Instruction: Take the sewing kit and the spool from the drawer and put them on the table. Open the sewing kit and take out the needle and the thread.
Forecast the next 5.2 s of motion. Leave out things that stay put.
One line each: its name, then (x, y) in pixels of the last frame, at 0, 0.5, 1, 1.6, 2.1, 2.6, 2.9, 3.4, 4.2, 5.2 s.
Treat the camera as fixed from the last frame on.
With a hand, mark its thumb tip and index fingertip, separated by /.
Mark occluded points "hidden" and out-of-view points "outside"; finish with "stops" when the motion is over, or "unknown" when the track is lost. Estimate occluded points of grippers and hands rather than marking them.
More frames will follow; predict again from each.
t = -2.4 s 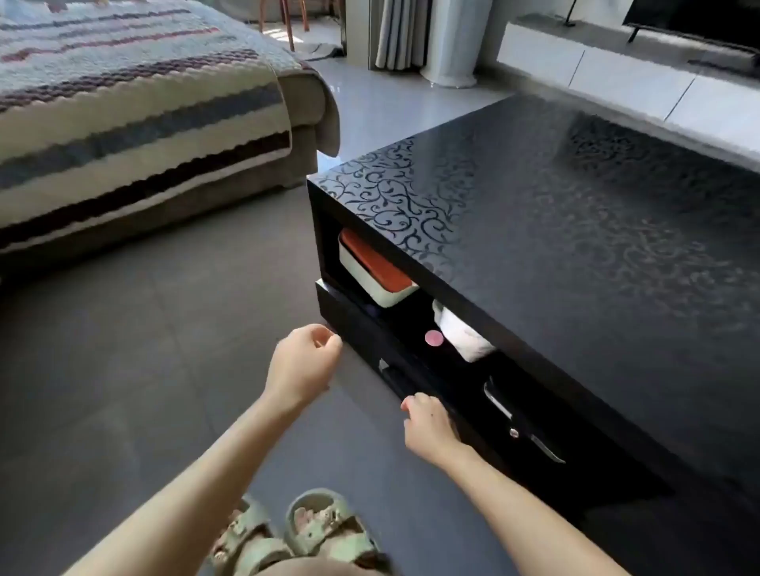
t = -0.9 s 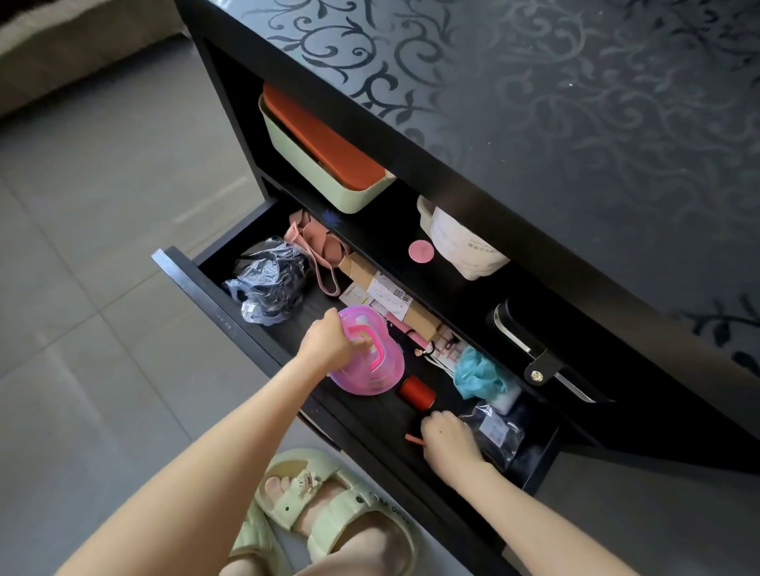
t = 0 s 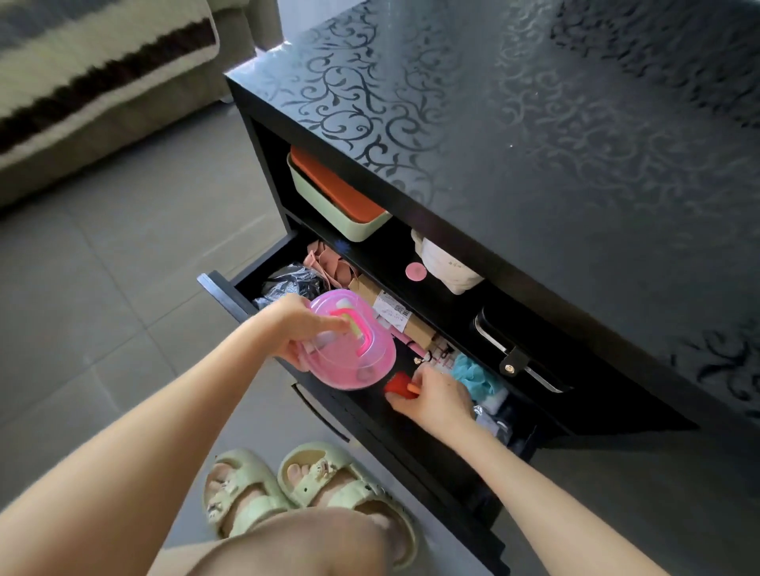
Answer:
pink sewing box with clear lid: (348, 341) (400, 361) outside outside outside outside outside outside outside outside
red thread spool: (400, 386) (594, 352) outside outside outside outside stops
orange thread snips: (413, 388) (714, 421) outside outside outside outside stops
left hand: (352, 327)/(323, 322) (370, 249)/(305, 274) (640, 100)/(509, 164) (660, 93)/(549, 149) (611, 111)/(564, 179) (612, 146)/(596, 178) (613, 155)/(622, 175) (613, 142)/(611, 185) (596, 48)/(609, 49) (631, 98)/(618, 118)
right hand: (385, 390)/(412, 388) (566, 366)/(597, 341) outside (757, 198)/outside outside outside (638, 176)/(677, 92) (637, 178)/(665, 103) outside/(722, 45) (663, 134)/(658, 147)

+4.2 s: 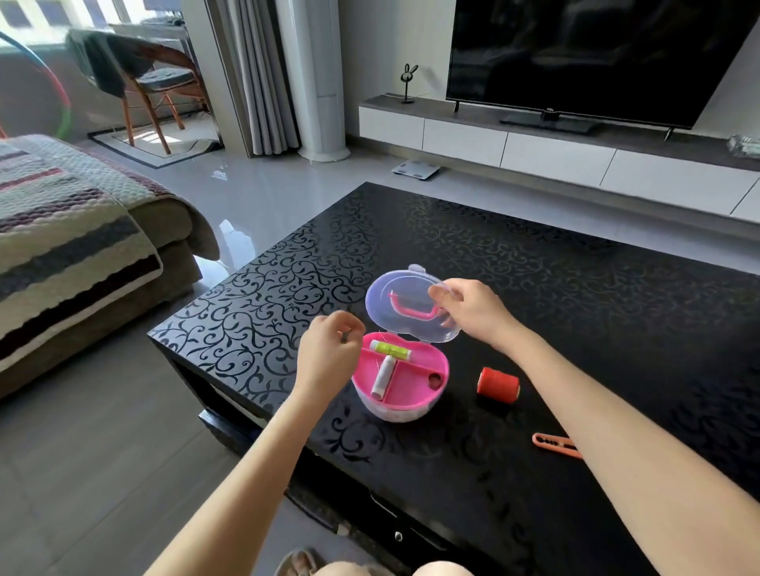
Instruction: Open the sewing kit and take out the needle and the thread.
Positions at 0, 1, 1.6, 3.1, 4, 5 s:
silver sewing needle: hidden hidden (503, 287) (567, 353) hidden (590, 381)
left hand: (355, 329)/(363, 327) (391, 342)/(395, 348) (452, 321)/(452, 322) (516, 372)/(524, 372) (496, 362)/(482, 384) (584, 390)/(573, 410)
right hand: (429, 288)/(433, 307) (425, 352)/(424, 360) (506, 317)/(486, 320) (538, 359)/(532, 367) (534, 371)/(543, 366) (584, 399)/(574, 407)

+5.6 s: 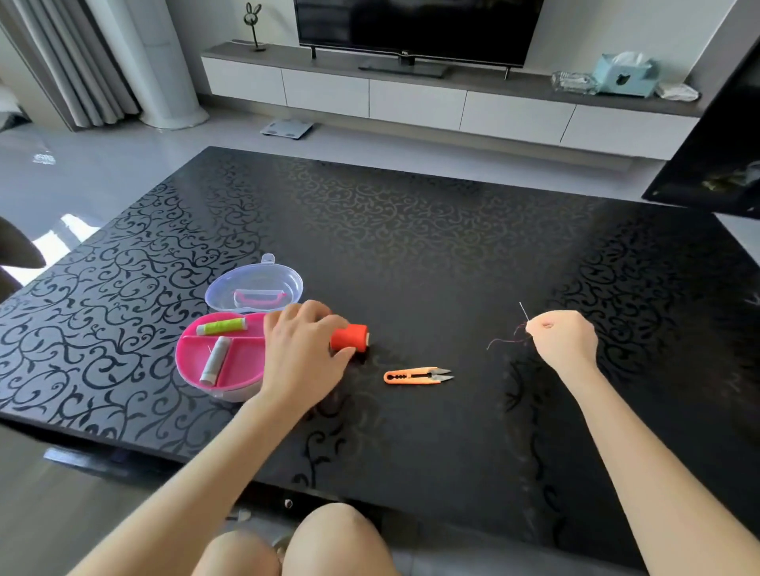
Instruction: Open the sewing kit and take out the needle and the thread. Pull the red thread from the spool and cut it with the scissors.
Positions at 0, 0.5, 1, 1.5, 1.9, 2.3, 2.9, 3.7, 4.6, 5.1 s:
pink sewing box with clear lid: (229, 354) (224, 320) (224, 313) stops
red thread spool: (349, 338) (349, 338) (352, 338) (264, 343) (228, 379) (219, 396) (186, 408) (144, 355) (208, 328) (176, 380)
orange thread snips: (418, 376) (418, 376) (418, 376) (402, 347) (419, 358) stops
silver sewing needle: (525, 314) (488, 293) (371, 396) (376, 408) stops
short scrap of thread: (508, 338) (523, 334) (538, 330) stops
long red thread: hidden hidden hidden hidden hidden hidden (281, 361) (381, 279) (398, 303) (331, 287)
left hand: (350, 351)/(344, 329) (270, 353)/(287, 329) (352, 348)/(357, 312) (274, 352)/(296, 341) (233, 387)/(273, 361) (235, 394)/(278, 379) (210, 381)/(262, 356) (183, 327)/(195, 333) (257, 317)/(266, 298) (203, 337)/(229, 359)
right hand: (541, 331)/(526, 334) (500, 304)/(490, 314) (375, 390)/(378, 392) (392, 350)/(396, 350) (244, 362)/(239, 347) (241, 370)/(239, 373) (331, 296)/(308, 320) (487, 219)/(485, 214) (271, 345)/(255, 327) (348, 255)/(331, 250)

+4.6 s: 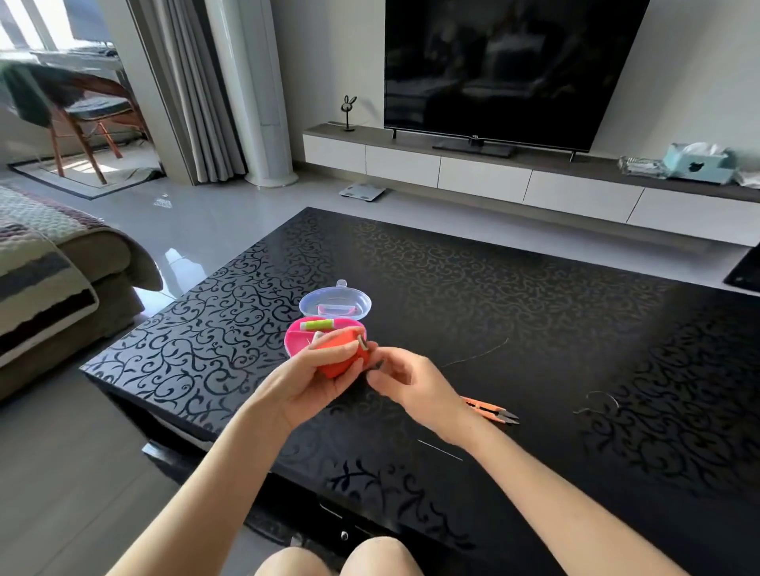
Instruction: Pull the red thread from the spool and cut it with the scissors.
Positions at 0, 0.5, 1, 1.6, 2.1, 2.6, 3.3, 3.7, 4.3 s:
red thread spool: (341, 354) (306, 390) (296, 339) (331, 329) (374, 342) (308, 382) (202, 397) (276, 365) (319, 370)
long red thread: (475, 355) (418, 335) (439, 275) (437, 283) (479, 299) (439, 355) (444, 386) (458, 423) (394, 447)
left hand: (371, 351)/(371, 337) (321, 362)/(335, 383) (307, 319)/(314, 328) (341, 305)/(343, 317) (393, 314)/(379, 331) (316, 361)/(323, 366) (202, 374)/(200, 389) (287, 352)/(293, 350) (325, 339)/(344, 352)
right hand: (369, 376)/(357, 359) (436, 311)/(424, 305) (532, 189)/(520, 194) (510, 222)/(499, 229) (394, 361)/(365, 330) (427, 385)/(419, 400) (475, 393)/(475, 412) (484, 412)/(461, 365) (374, 367)/(374, 398)

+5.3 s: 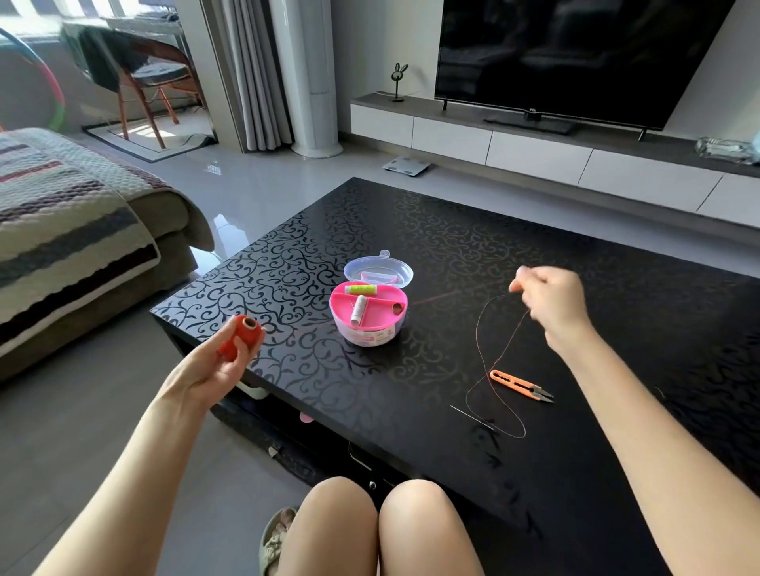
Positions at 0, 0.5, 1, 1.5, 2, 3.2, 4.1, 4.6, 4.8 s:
red thread spool: (241, 337) (300, 289) (307, 328) (270, 343) (186, 320) (305, 324) (358, 328) (354, 317) (355, 312)
orange thread snips: (521, 386) (521, 386) (521, 386) (521, 386) (521, 386) (521, 386) (559, 356) (563, 378) (577, 366)
long red thread: (493, 362) (482, 397) (465, 398) (481, 357) (483, 360) (434, 438) (542, 406) stops
left hand: (234, 324)/(249, 316) (309, 257)/(317, 279) (308, 305)/(332, 305) (297, 327)/(291, 334) (176, 294)/(219, 302) (302, 305)/(345, 324) (371, 321)/(385, 312) (369, 289)/(389, 314) (367, 277)/(382, 300)
right hand: (521, 269)/(510, 289) (390, 289)/(381, 293) (395, 290)/(399, 322) (502, 195)/(491, 212) (499, 276)/(488, 286) (432, 385)/(430, 424) (559, 369)/(559, 371) (572, 360)/(569, 366) (584, 364)/(591, 336)

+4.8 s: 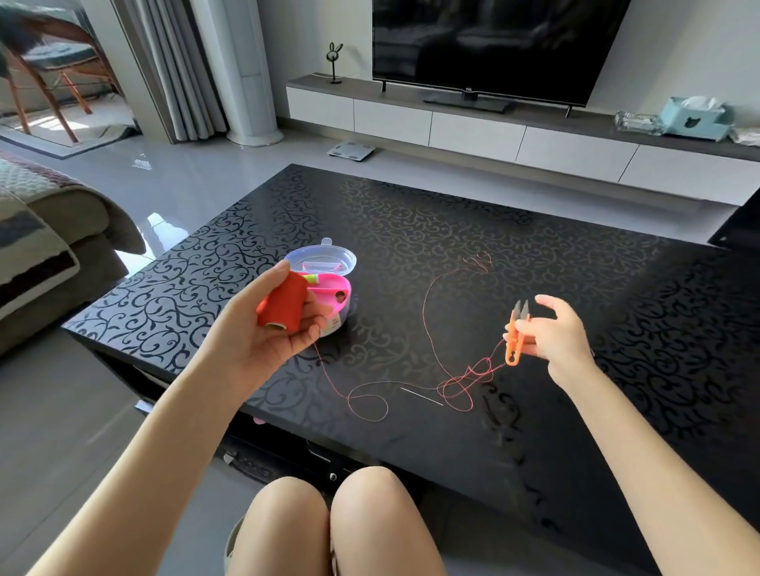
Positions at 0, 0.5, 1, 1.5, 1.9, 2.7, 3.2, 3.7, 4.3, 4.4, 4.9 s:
red thread spool: (283, 303) (345, 304) (465, 317) (455, 308) (399, 316) (419, 282) (438, 219) (424, 252) (286, 294) (263, 297) (245, 298)
orange thread snips: (515, 334) (517, 326) (496, 295) (550, 271) (457, 356) (509, 269) (565, 179) (512, 250) (450, 227) (451, 220) (439, 238)
long red thread: (457, 385) (457, 385) (487, 348) (494, 348) (458, 376) (450, 391) (532, 336) (453, 416) (396, 395) (391, 392) (381, 389)
left hand: (292, 264)/(312, 288) (358, 274)/(365, 290) (478, 293)/(499, 315) (473, 284)/(471, 306) (409, 285)/(441, 325) (448, 252)/(454, 303) (442, 180)/(462, 230) (449, 211)/(428, 260) (305, 269)/(321, 276) (284, 282)/(291, 286) (269, 279)/(275, 281)
right hand: (522, 332)/(527, 304) (511, 313)/(500, 309) (497, 286)/(488, 281) (552, 261)/(545, 258) (433, 347)/(398, 337) (473, 292)/(474, 304) (513, 211)/(523, 224) (470, 273)/(488, 286) (433, 233)/(454, 253) (440, 228)/(458, 245) (432, 233)/(429, 261)

